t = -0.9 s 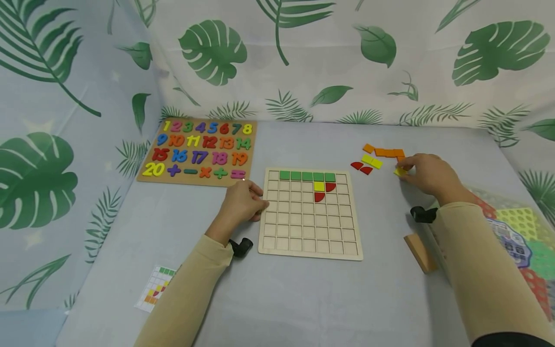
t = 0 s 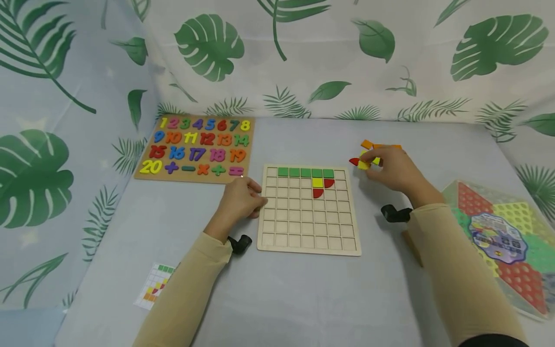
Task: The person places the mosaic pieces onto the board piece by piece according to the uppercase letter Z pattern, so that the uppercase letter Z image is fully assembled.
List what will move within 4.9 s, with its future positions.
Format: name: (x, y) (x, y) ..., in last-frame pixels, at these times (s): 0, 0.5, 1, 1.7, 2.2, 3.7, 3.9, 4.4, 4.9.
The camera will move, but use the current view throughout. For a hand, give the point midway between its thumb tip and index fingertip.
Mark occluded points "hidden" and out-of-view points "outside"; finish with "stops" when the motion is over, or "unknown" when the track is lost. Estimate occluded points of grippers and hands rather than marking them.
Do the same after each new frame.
yellow square tile: (363, 165) (317, 183) (307, 192) stops
red quarter-circle tile: (364, 166) (364, 166) (364, 166) (364, 166) hidden (359, 176) (358, 176) (358, 175) (332, 189)
right hand: (373, 166) (327, 184) (315, 192) (325, 186) (355, 172) (368, 177) (366, 177) (364, 179) (339, 192)

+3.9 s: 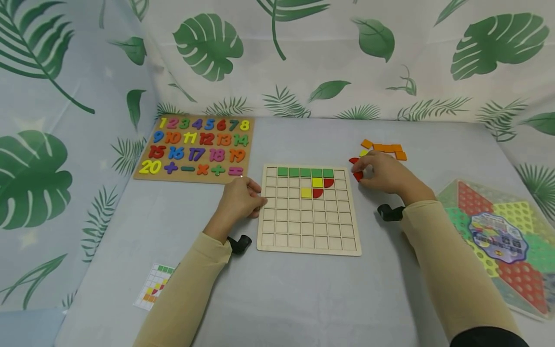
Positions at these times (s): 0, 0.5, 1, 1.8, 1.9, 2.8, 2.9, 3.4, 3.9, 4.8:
red quarter-circle tile: (358, 175) (358, 175) (331, 189) (307, 201) stops
yellow square tile: (374, 159) (374, 159) (374, 159) (374, 159) (374, 159) (374, 159) (374, 159) (374, 159) (374, 159) (331, 176)
right hand: (366, 177) (364, 178) (338, 192) (312, 204) (311, 204) (332, 186) (340, 181) (376, 163) (384, 159) (340, 177)

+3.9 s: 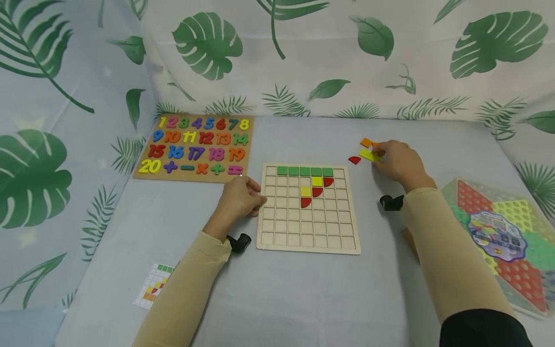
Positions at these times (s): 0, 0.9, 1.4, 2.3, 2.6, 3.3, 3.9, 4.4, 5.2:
yellow square tile: (374, 158) (330, 175) (299, 197) (293, 202) stops
red quarter-circle tile: (354, 160) (354, 160) (354, 160) (354, 160) (354, 160) (354, 159) (353, 166) (353, 168) (324, 188)
right hand: (383, 158) (340, 176) (306, 198) (308, 193) (332, 173) (362, 160) (361, 169) (361, 171) (332, 191)

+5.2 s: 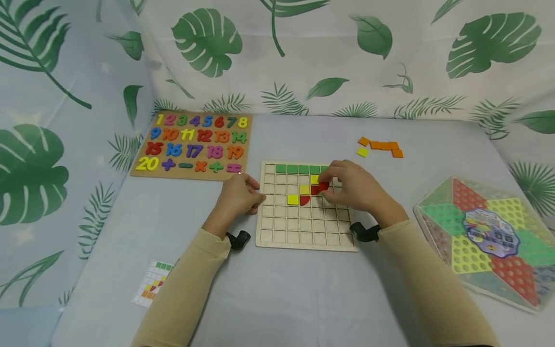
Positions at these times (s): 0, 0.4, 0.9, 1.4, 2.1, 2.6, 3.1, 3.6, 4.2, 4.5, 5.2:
red quarter-circle tile: (323, 186) (300, 204) (293, 209) stops
yellow square tile: (362, 152) (362, 152) (362, 152) (362, 152) (362, 152) (362, 152) (361, 152) (360, 155) (319, 180) (302, 195) (285, 206)
right hand: (331, 189) (306, 207) (298, 211) (300, 209) (338, 181) (375, 156) (371, 154) (370, 156) (329, 182) (310, 196) (293, 207)

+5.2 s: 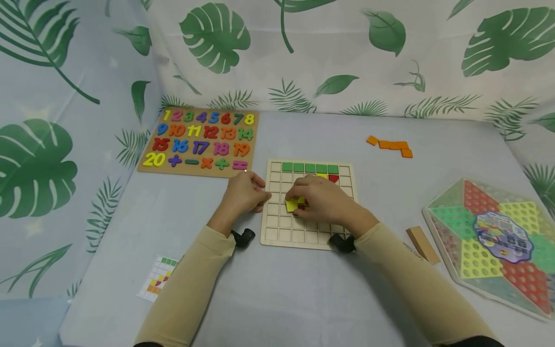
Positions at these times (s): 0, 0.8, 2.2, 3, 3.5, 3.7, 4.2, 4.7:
orange square tile: (407, 153) (407, 153) (409, 154) (407, 155) (380, 159) (357, 167) (305, 202) (284, 220)
right hand: (299, 206) (293, 211) (407, 157) (414, 156) (388, 161) (366, 169) (313, 204) (293, 222)

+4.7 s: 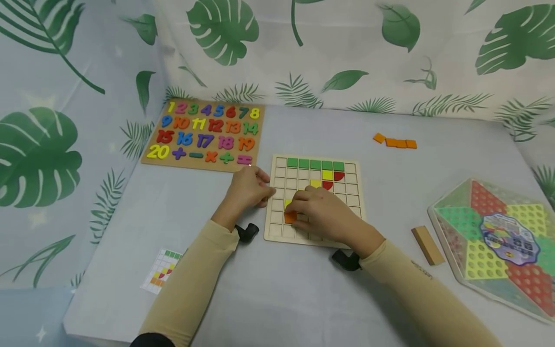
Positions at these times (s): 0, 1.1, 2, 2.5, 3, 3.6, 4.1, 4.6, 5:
orange square tile: (411, 145) (411, 145) (413, 144) (412, 145) (404, 146) (345, 172) (311, 212) (305, 218) (303, 218)
right hand: (298, 219) (353, 169) (420, 147) (419, 147) (409, 150) (352, 176) (315, 213) (310, 219) (308, 220)

